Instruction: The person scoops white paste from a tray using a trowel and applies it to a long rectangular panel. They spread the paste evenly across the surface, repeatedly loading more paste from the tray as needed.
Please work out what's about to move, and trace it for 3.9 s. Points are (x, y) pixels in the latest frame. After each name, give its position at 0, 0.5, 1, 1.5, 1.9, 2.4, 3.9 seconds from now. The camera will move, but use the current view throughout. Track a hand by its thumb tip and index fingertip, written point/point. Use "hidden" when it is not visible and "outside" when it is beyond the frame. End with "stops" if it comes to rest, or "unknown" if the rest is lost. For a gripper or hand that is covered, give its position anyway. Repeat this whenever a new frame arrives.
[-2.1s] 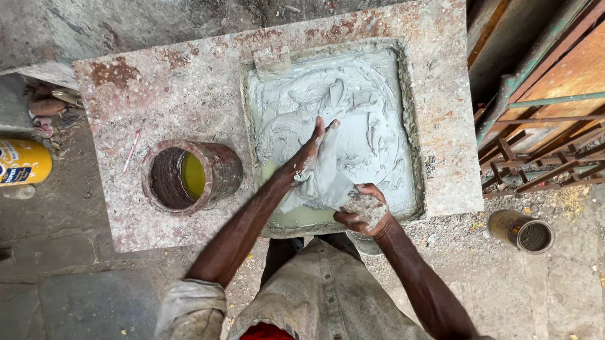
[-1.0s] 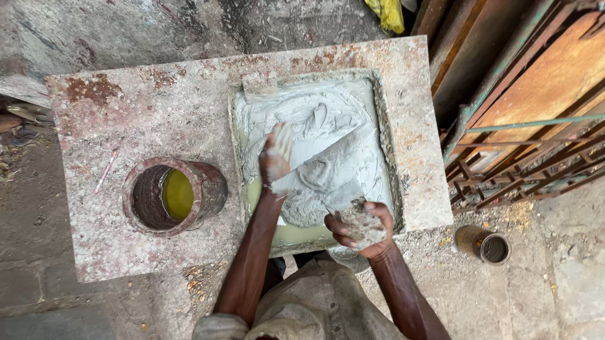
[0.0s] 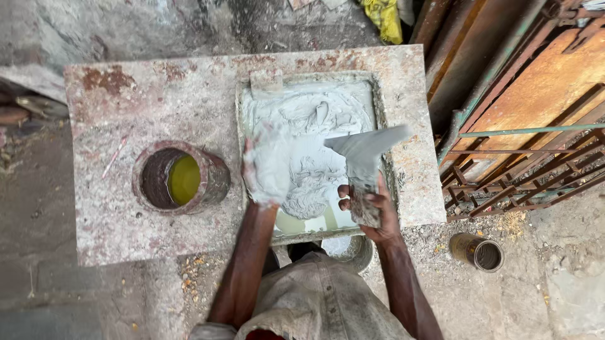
wide-bladed putty trowel: (363, 162) (389, 279) outside outside outside outside outside
left hand: (243, 138)/(276, 116) (300, 195)/(341, 197) (388, 333)/outside outside outside outside outside
right hand: (358, 196)/(352, 167) (396, 316)/(386, 287) outside outside outside outside outside

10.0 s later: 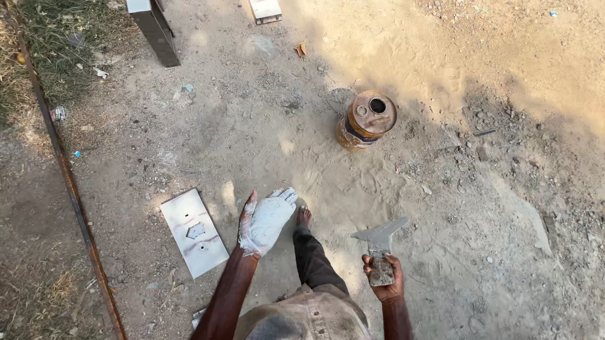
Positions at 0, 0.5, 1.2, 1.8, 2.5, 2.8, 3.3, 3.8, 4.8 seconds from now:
wide-bladed putty trowel: (380, 244) (357, 47) outside outside outside outside outside outside outside
left hand: (252, 198)/(283, 194) (258, 29)/(280, 32) outside outside outside outside outside outside outside
right hand: (388, 261)/(377, 256) (364, 52)/(357, 55) outside outside outside outside outside outside outside

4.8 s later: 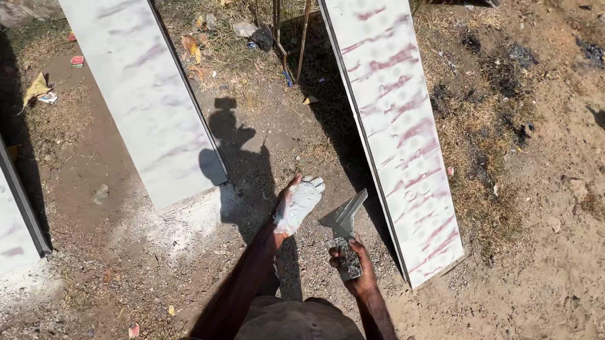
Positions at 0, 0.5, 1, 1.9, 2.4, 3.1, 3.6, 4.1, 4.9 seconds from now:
wide-bladed putty trowel: (344, 229) (325, 68) outside outside outside outside outside outside outside
left hand: (297, 173)/(313, 174) (309, 26)/(319, 46) outside outside outside outside outside outside outside
right hand: (351, 243)/(341, 231) (325, 75)/(326, 74) outside outside outside outside outside outside outside

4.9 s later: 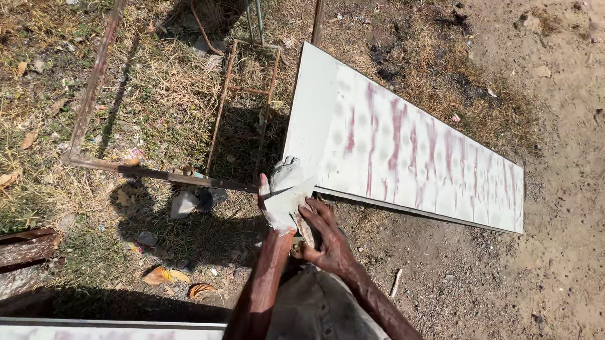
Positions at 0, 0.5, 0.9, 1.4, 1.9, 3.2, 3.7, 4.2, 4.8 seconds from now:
wide-bladed putty trowel: (294, 205) (323, 154) (360, 96) (344, 73) (344, 73) (333, 197) (362, 204) (389, 170) (367, 86)
left hand: (257, 176)/(287, 163) (283, 100)/(323, 102) (264, 116)/(288, 118) (271, 161)/(295, 158) (277, 167)/(298, 166) (262, 177)/(293, 167) (328, 139)/(357, 140) (340, 100)/(376, 108) (305, 167)/(322, 169)
right hand: (310, 244)/(306, 204) (344, 189)/(339, 156) (368, 109)/(362, 101) (341, 93)/(351, 76) (341, 94)/(350, 79) (336, 217)/(336, 192) (392, 210)/(357, 202) (424, 173)/(387, 164) (367, 104)/(375, 89)

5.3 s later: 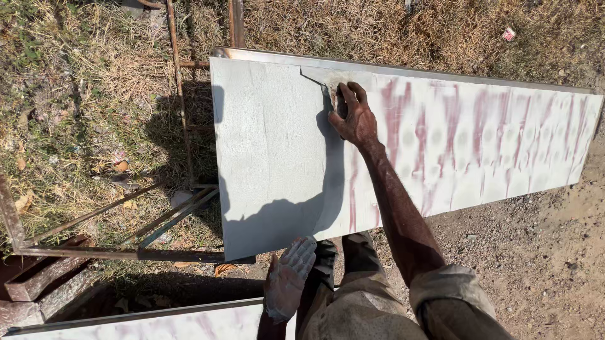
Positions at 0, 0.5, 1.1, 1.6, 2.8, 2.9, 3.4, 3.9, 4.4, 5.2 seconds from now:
wide-bladed putty trowel: (337, 85) (343, 137) (302, 247) (251, 334) (270, 118) (270, 100) (273, 138) (243, 81) (246, 90) (245, 260)
left hand: (272, 253)/(299, 240) (272, 262)/(299, 246) (231, 314)/(245, 286) (235, 269)/(261, 242) (240, 271)/(264, 249) (239, 282)/(261, 258) (249, 285)/(270, 260) (240, 295)/(263, 270) (242, 302)/(264, 276) (199, 339)/(218, 309)
right hand: (332, 117)/(345, 85) (337, 167)/(349, 136) (290, 273)/(308, 251) outside (278, 156)/(287, 119) (272, 132)/(283, 95) (268, 162)/(282, 129) (246, 114)/(258, 78) (244, 122)/(256, 92) (238, 289)/(248, 261)

